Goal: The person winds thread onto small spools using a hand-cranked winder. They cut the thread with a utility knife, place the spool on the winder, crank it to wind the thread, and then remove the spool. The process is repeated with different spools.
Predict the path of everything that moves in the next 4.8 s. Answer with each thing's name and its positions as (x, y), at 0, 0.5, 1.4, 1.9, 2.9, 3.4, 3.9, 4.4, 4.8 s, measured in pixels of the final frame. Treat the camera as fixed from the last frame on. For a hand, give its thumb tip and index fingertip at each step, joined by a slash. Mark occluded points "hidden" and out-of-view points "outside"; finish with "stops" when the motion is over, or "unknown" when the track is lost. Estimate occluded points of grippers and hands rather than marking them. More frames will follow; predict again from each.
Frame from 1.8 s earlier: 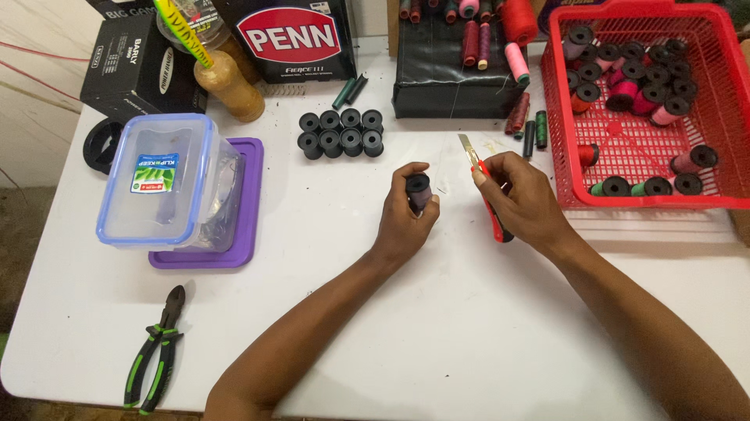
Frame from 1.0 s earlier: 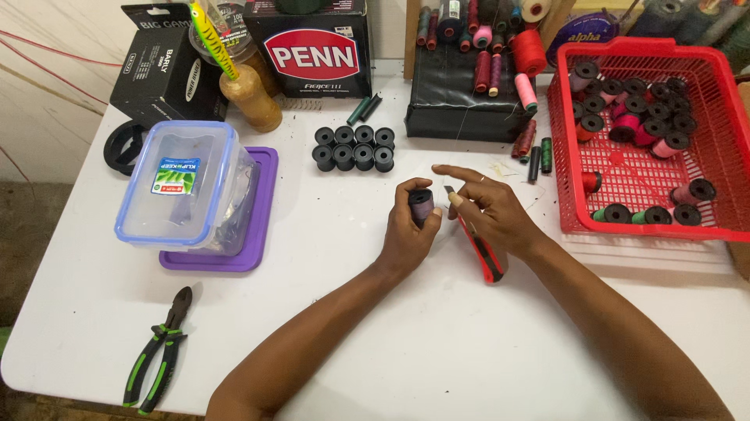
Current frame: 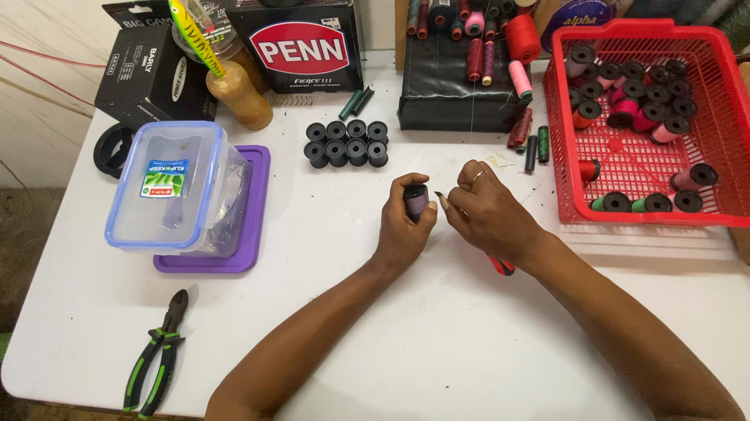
black spool with mauve thread: (416, 199) (414, 199) (412, 199) (415, 200) (655, 41) (603, 66) (604, 60) (605, 52) (605, 52)
left hand: (431, 206)/(423, 182) (434, 206)/(420, 170) (432, 208)/(412, 169) (433, 210)/(414, 169) (453, 217)/(436, 177) (454, 218)/(450, 189) (439, 206)/(442, 191) (360, 154)/(369, 150) (329, 34)/(334, 41)
right hand: (447, 200)/(463, 212) (442, 209)/(456, 214) (439, 220)/(458, 218) (438, 223)/(460, 215) (643, 43)/(669, 30) (603, 70)/(607, 57) (602, 54)/(611, 39) (550, 112)/(549, 90) (559, 146)/(551, 98)

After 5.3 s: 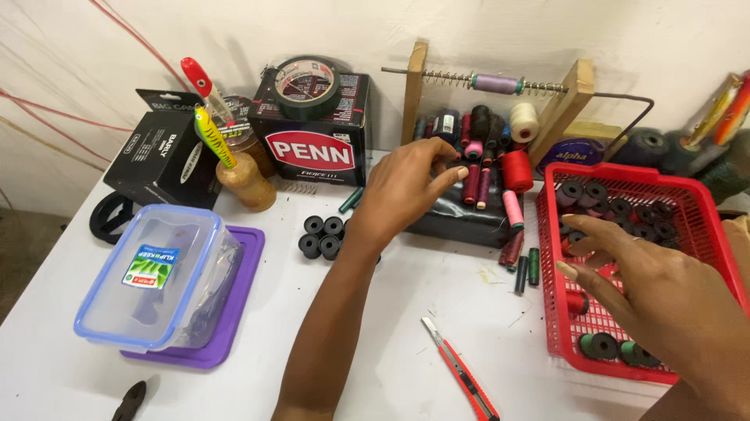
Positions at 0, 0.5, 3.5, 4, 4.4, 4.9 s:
lilac thread tube: (496, 84) (496, 84) (488, 86) (459, 123) (469, 158) (448, 181)
bent metal crank rod: (595, 95) (595, 95) hidden (674, 117) stops
left hand: (463, 172)/(452, 164) (449, 97)/(457, 46) (475, 103)/(459, 95) (456, 136)/(433, 141) (461, 181)/(433, 179) (452, 197)/(427, 211)
right hand: (568, 275)/(570, 218) (655, 171)/(675, 154) unknown

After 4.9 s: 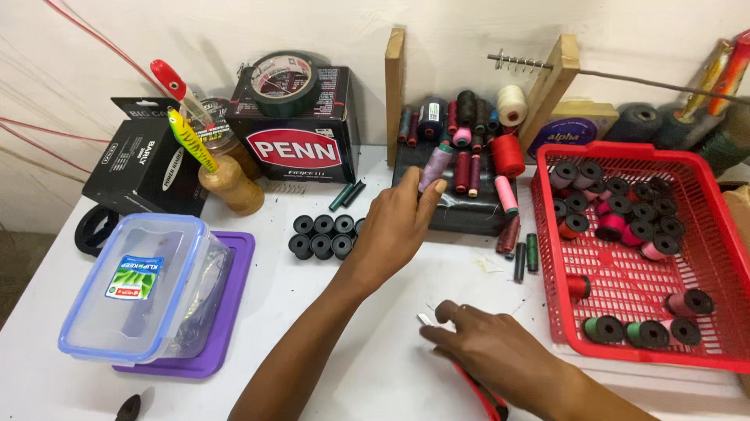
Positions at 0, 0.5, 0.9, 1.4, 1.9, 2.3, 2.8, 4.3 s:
lilac thread tube: (435, 167) (478, 199) (505, 196) (495, 161) (479, 173) (483, 187) (487, 200) hidden
left hand: (441, 184)/(416, 202) (478, 230)/(451, 214) (488, 215)/(495, 175) (462, 168)/(471, 166) (453, 164)/(439, 193) (473, 178)/(442, 201) (467, 177)/(441, 202) (431, 171)/(436, 169)
right hand: (438, 352)/(424, 331) (506, 226)/(507, 190) (532, 176)/(531, 166) (479, 229)/(464, 248) (492, 236)/(482, 242) (489, 231)/(501, 240) (466, 275)/(472, 273) (529, 261)/(527, 241)

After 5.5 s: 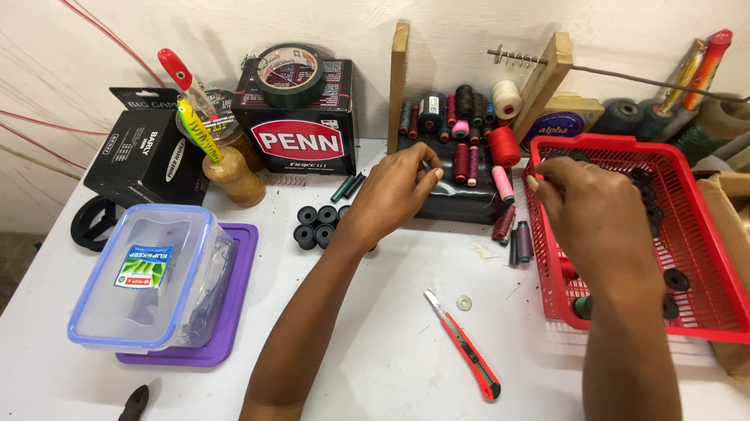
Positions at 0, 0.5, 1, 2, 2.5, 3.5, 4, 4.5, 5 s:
maroon thread tube: (461, 161) (461, 161) (461, 161) (461, 161) (455, 156) (440, 121) (448, 61) (469, 55) (480, 53)
left hand: (438, 172)/(433, 177) (431, 168)/(433, 167) (418, 168)/(427, 148) (428, 172)/(431, 161) (429, 166)/(429, 160) (426, 128)/(424, 114) (434, 66)/(428, 66) (453, 55)/(450, 55) (468, 50)/(462, 47)
right hand: (536, 184)/(542, 181) (505, 185)/(511, 178) (465, 189)/(486, 187) (473, 186)/(487, 179) (455, 172)/(471, 163) (571, 132)/(569, 117) outside/(738, 130) outside (744, 72)/(749, 57)

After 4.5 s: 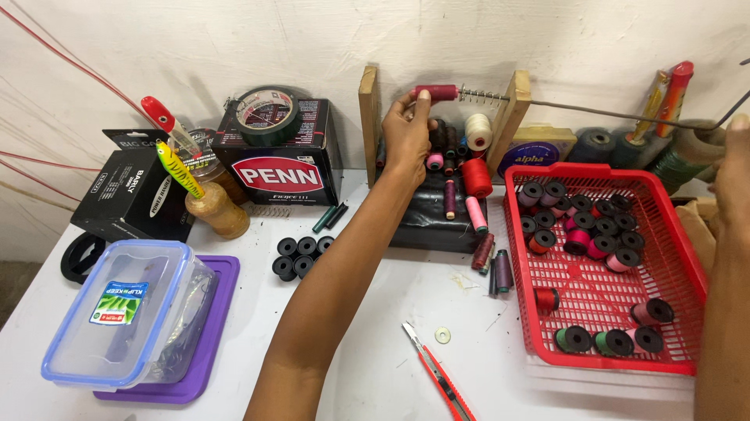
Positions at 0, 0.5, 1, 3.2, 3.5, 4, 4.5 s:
bent metal crank rod: (621, 115) (614, 112) (609, 109) (605, 115) stops
metal coil spring: hidden hidden hidden hidden (398, 266) (404, 278) (411, 292)
small metal washer: (443, 334) (443, 334) (443, 334) (443, 334) (443, 334) (441, 316) (439, 292)
left hand: (424, 92)/(423, 91) (437, 87)/(433, 83) (436, 91)/(432, 90) (443, 330)/(439, 304) (411, 276)/(417, 247) (395, 248)/(411, 247) (425, 293)/(434, 293)
right hand: (739, 123)/(728, 131) (715, 100)/(718, 85) (676, 96)/(686, 80) (621, 147)/(641, 117) (448, 327)/(442, 312) (461, 338)/(453, 342) (447, 300)/(442, 287)

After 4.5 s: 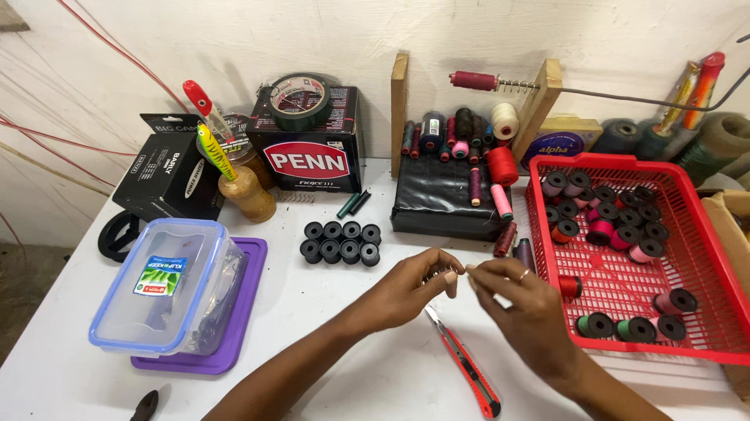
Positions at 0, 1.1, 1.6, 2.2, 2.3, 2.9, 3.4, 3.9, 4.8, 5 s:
bent metal crank rod: (642, 101) (642, 101) (642, 101) (649, 98) (648, 97) (643, 92) (648, 91) (650, 90) (636, 93) (625, 93)
metal coil spring: (439, 272) (462, 238) (429, 97) (435, 91) (436, 90) (441, 92) stops
small metal washer: (468, 272) (487, 236) (438, 84) (447, 79) (449, 79) (451, 87) hidden hidden hidden hidden
left hand: (454, 273)/(462, 274) (481, 234)/(494, 222) (442, 89)/(435, 76) (451, 86)/(449, 69) (453, 86)/(450, 69) (453, 98)/(458, 86) (422, 104)/(451, 87) (434, 92)/(446, 83) (437, 102)/(454, 92) (436, 103)/(455, 92)
right hand: (474, 282)/(470, 268) (500, 281)/(504, 228) outside/(746, 104) (718, 97)/(731, 70) (719, 94)/(733, 66) (715, 82)/(735, 52) (712, 81)/(735, 48) (710, 81)/(729, 50) (686, 82)/(699, 54) (669, 83)/(683, 57)

